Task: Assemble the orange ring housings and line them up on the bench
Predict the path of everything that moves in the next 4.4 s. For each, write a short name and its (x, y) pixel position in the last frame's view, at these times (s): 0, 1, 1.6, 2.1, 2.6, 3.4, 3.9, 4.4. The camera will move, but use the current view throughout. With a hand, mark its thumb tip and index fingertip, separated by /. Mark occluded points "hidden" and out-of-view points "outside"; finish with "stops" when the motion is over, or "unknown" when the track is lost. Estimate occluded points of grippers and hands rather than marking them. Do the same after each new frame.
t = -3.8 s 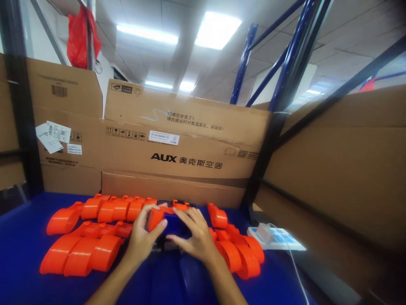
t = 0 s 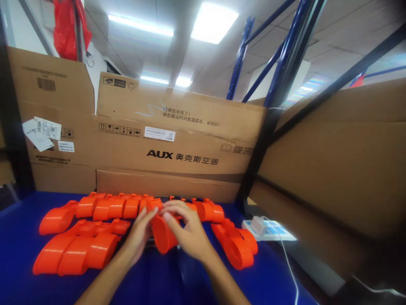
orange ring housing: (162, 229) (153, 244) (159, 249) (158, 251) (161, 246) (159, 249) (154, 242) (150, 236)
small metal blade: hidden (178, 217) (181, 207) (177, 210) (174, 203) (165, 206) (159, 202) (152, 198)
left hand: (156, 208)/(160, 206) (157, 209)/(156, 209) (162, 213)/(165, 210) (164, 215)/(166, 213) (160, 211)/(161, 211) (164, 215)/(164, 213) unknown
right hand: (169, 211)/(164, 211) (174, 219)/(172, 220) (181, 209)/(177, 201) (179, 212)/(173, 205) (185, 206)/(181, 203) (176, 216)/(169, 216) (175, 259)/(174, 249) (175, 242)/(176, 238)

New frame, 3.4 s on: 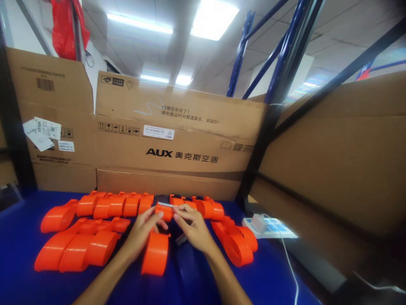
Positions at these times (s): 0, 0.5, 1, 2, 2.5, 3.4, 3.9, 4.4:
orange ring housing: (157, 246) (152, 240) (147, 234) (162, 251) (162, 251) (151, 238) (153, 241) (154, 243)
small metal blade: (165, 204) (158, 200) (151, 196) hidden hidden hidden hidden hidden
black roller: hidden hidden (178, 234) (170, 210) (167, 210) (153, 202) (155, 202) (157, 202)
right hand: (175, 214)/(169, 213) (174, 257)/(174, 247) (175, 239)/(176, 236) (180, 215)/(178, 208) (179, 215)/(176, 208) (173, 235)/(172, 226) (173, 239)/(171, 230) (173, 226)/(173, 223)

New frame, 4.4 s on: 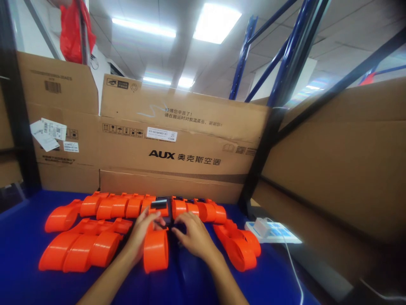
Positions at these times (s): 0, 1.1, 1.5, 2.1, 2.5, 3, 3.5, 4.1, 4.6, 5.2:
orange ring housing: (156, 245) (160, 251) (160, 251) (161, 252) (162, 252) (161, 254) (157, 269) (158, 264) (156, 259) (163, 272)
black roller: (159, 204) (163, 207) (164, 206) (163, 207) (163, 207) (164, 210) (169, 220) hidden hidden hidden
blue plastic side plate: (178, 227) (181, 210) (179, 207) (172, 220) (172, 220) (174, 218) (178, 225) (168, 221) (168, 223) (168, 226)
left hand: (160, 212)/(159, 211) (165, 214)/(166, 212) (165, 214)/(167, 212) (165, 214)/(167, 211) (165, 214)/(166, 210) (167, 216)/(168, 212) (173, 229)/(175, 209) (169, 221)/(174, 212) (163, 215)/(171, 216) (169, 229)/(177, 222)
right hand: (175, 228)/(175, 225) (182, 210)/(181, 207) (183, 209)/(180, 208) (177, 220)/(175, 218) (176, 221)/(174, 223) (178, 220)/(175, 212) (182, 219)/(174, 206) (182, 212)/(178, 214) (196, 246)/(190, 242) (188, 213)/(189, 210)

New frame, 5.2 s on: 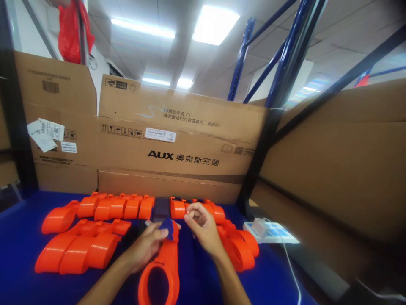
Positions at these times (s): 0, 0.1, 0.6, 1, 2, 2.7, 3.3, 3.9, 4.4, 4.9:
orange ring housing: (161, 273) (162, 268) (171, 253) (178, 232) (174, 234) (163, 217) (162, 217) (180, 240) (170, 223) (226, 234)
black roller: hidden hidden hidden hidden hidden hidden hidden (164, 216) (148, 200) hidden
blue plastic side plate: (167, 227) (162, 221) (158, 222) (158, 217) (161, 226) hidden hidden hidden hidden hidden
blue plastic side plate: hidden (183, 222) (179, 211) (185, 215) (181, 222) (175, 226) (175, 226) (178, 219) (160, 209) hidden
left hand: (167, 229)/(175, 223) (163, 223)/(174, 217) (158, 223)/(161, 203) (161, 219)/(158, 204) (164, 228)/(162, 202) (164, 221)/(159, 210) (163, 220)/(158, 211) (166, 231)/(166, 208) (153, 207)/(153, 212) (153, 208)/(160, 207)
right hand: (186, 214)/(187, 210) (188, 209)/(185, 205) (183, 216)/(180, 207) (183, 221)/(181, 206) (177, 231)/(177, 207) (171, 237)/(173, 210) (171, 236)/(172, 210) (186, 219)/(175, 219) (171, 243)/(177, 215) (222, 224)/(231, 234)

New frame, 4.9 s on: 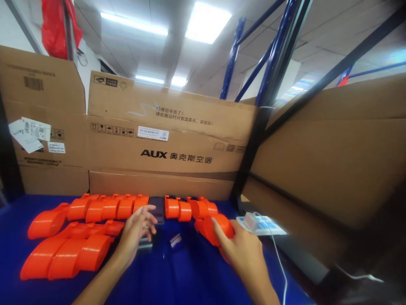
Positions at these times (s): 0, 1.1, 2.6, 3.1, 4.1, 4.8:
orange ring housing: (217, 229) (213, 243) stops
orange ring housing: (225, 252) hidden (147, 230) (149, 232) (149, 245) (151, 243)
small metal blade: (176, 241) (176, 241) hidden (171, 216) (176, 205) (168, 201)
left hand: (146, 207)/(154, 205) (147, 209)/(155, 208) (145, 207)/(150, 218) (148, 208)/(153, 219) (153, 213)/(156, 224) (152, 211)/(154, 222)

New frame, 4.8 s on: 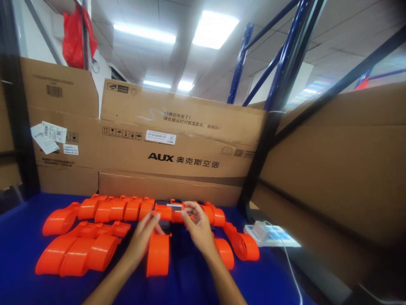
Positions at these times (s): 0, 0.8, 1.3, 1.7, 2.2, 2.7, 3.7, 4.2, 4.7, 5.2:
small metal blade: (174, 205) (166, 208) (164, 208) (162, 208) (160, 208) (163, 210) hidden hidden hidden hidden
black roller: hidden hidden hidden (169, 243) (173, 212) (168, 214) (161, 209) stops
left hand: (159, 214)/(161, 226) (162, 216)/(164, 213) unknown
right hand: (182, 211)/(183, 204) (176, 218)/(171, 210) (169, 238)/(168, 237) (167, 250)/(169, 243) (179, 215)/(179, 208) (175, 217)/(174, 210) (179, 216)/(175, 212) (182, 236)/(182, 231) (180, 237)/(179, 231) (177, 238)/(175, 234)

